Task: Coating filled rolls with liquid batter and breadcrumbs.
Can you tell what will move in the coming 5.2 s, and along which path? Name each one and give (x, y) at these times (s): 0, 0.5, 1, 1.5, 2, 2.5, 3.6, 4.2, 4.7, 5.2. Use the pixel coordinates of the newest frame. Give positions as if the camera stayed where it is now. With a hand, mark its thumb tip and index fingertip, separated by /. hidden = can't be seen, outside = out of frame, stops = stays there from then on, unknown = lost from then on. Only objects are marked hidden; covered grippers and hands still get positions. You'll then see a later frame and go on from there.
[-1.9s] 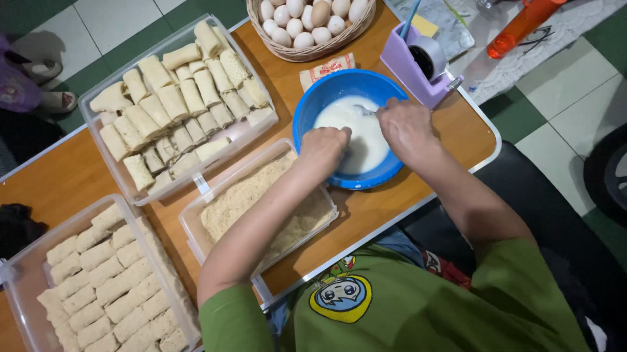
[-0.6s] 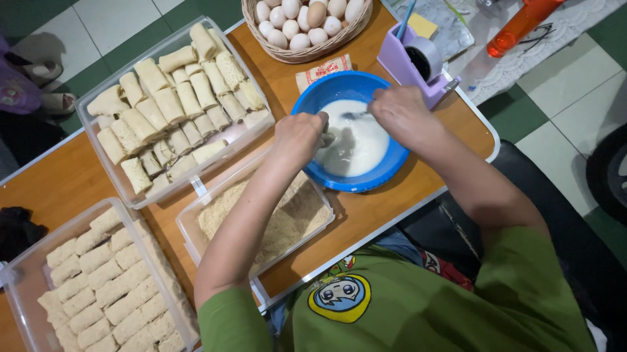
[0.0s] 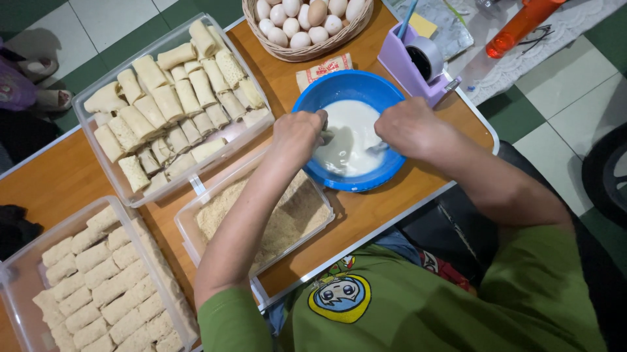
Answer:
metal fork: (380, 146) (357, 122) (364, 111) (383, 140) (362, 117) (381, 121) (368, 115) (358, 123) (357, 133) (351, 145)
filled pastry roll: (327, 137) (324, 133) (324, 135) (326, 139) (327, 139) (350, 143) (332, 139) stops
left hand: (321, 139)/(318, 127) (321, 135)/(314, 124) (320, 138)/(316, 125) (328, 136)/(318, 126) (322, 134)/(318, 127) (338, 142)/(339, 138) (313, 132)/(327, 122) stops
right hand: (397, 133)/(398, 134) (369, 122)/(365, 123) (384, 109)/(385, 110) (405, 132)/(403, 133) (374, 117)/(370, 115) (403, 126)/(405, 127) (396, 128)/(393, 125) (386, 135)/(382, 129) (381, 145)/(380, 140) (381, 159)/(374, 148)

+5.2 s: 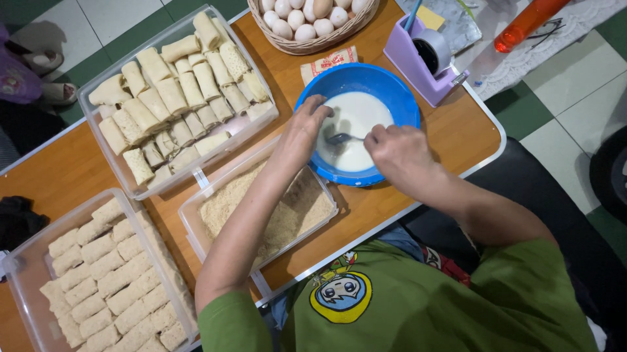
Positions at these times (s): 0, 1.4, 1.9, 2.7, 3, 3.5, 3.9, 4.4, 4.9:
metal fork: (354, 138) (371, 137) (364, 142) (361, 133) (357, 108) (356, 116) (376, 117) (383, 131) (376, 144)
filled pastry roll: (330, 131) (339, 129) (340, 129) (334, 133) (329, 123) (330, 123) (334, 136) (344, 146) (347, 155)
left hand: (314, 126)/(330, 111) (314, 123)/(330, 110) (318, 123)/(330, 112) (321, 123)/(333, 107) (315, 118)/(330, 96) (313, 121)/(330, 102) (315, 122)/(330, 105) (315, 119)/(328, 106) (321, 126)/(335, 115)
right hand: (383, 152)/(376, 141) (394, 135)/(385, 135) (397, 158)/(390, 149) (392, 147)/(385, 138) (383, 120)/(380, 114) (382, 120)/(376, 118) (408, 116)/(400, 117) (403, 125)/(398, 126) (395, 142)/(390, 142)

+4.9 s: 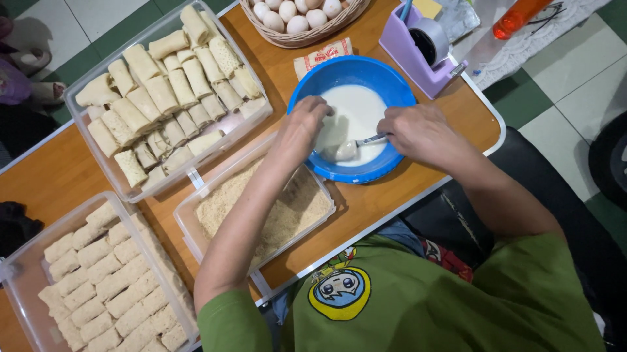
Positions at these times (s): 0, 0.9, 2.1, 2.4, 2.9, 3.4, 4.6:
metal fork: (372, 139) (377, 152) (381, 148) (380, 143) (365, 120) (358, 121) hidden
filled pastry roll: (344, 151) (348, 162) (347, 160) (345, 154) (341, 150) (342, 140) (349, 125)
left hand: (316, 122)/(330, 110) (338, 163)/(336, 149) (339, 167)/(342, 148) (336, 161)/(340, 144) (336, 156)/(338, 142) (340, 144)/(338, 130) (348, 109)/(337, 128)
right hand: (392, 135)/(387, 136) (396, 148)/(393, 146) (400, 145)/(394, 139) (399, 140)/(393, 135) (391, 119)/(388, 120) (375, 117)/(371, 115) (350, 132)/(350, 112)

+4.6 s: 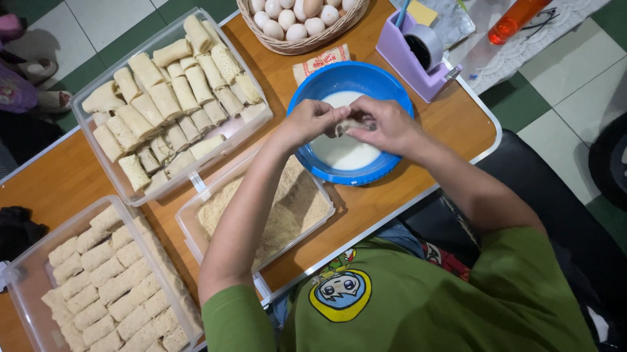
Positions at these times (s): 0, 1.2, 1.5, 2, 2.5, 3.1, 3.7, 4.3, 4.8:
filled pastry roll: (348, 126) (345, 114) (346, 111) stops
left hand: (346, 110)/(336, 129) (345, 118)/(342, 103) (342, 114)/(340, 102) (344, 112)/(342, 104) (344, 114)/(337, 104) stops
right hand: (349, 133)/(348, 112) (352, 115)/(342, 109) (355, 114)/(346, 101) (348, 122)/(341, 103) (348, 126)/(346, 103) (351, 117)/(343, 109) (351, 116)/(343, 110) (349, 124)/(340, 111) (349, 118)/(340, 110)

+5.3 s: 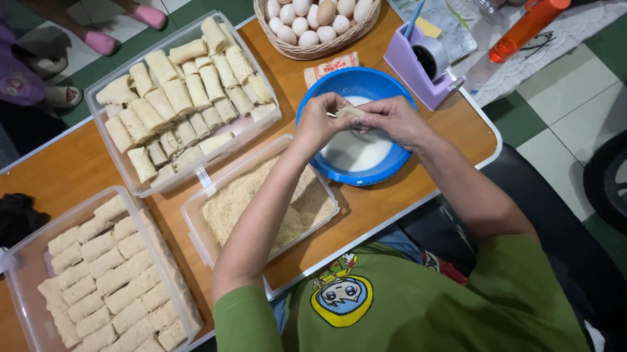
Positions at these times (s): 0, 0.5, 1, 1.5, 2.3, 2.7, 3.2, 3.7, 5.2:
filled pastry roll: (351, 113) (349, 112) (352, 117) (261, 191) (259, 198) (259, 198) (254, 202) hidden hidden
left hand: (354, 119)/(346, 111) (354, 118)/(345, 110) (348, 126)/(340, 115) (254, 198)/(250, 189) (260, 240)/(236, 195) (244, 226)/(241, 216) (247, 209)/(237, 192) (253, 228)/(232, 193) (235, 212)/(237, 195)
right hand: (361, 119)/(350, 114) (360, 119)/(350, 112) (358, 126)/(354, 111) (273, 190)/(264, 183) (295, 199)/(267, 179) (284, 187)/(278, 182) (261, 202)/(250, 199) (240, 201)/(233, 196) (268, 210)/(269, 206)

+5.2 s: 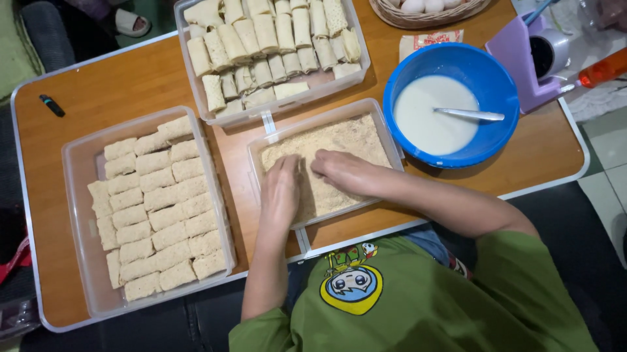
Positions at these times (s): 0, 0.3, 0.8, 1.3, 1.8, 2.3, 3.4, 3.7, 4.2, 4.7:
left hand: (291, 173)/(298, 157) (316, 212)/(298, 181) (294, 175)/(298, 165) (291, 173)/(295, 152) (307, 203)/(300, 185) (314, 182)/(304, 148) (294, 166)/(299, 151) (296, 173)/(305, 152) (301, 194)/(294, 150) (297, 180)/(299, 173)
right hand: (323, 180)/(324, 176) (362, 199)/(349, 190) (330, 172)/(324, 163) (317, 171)/(317, 169) (360, 182)/(360, 180) (329, 178)/(317, 146) (323, 160)/(312, 148) (325, 165)/(321, 156) (344, 168)/(334, 144) (344, 169)/(340, 157)

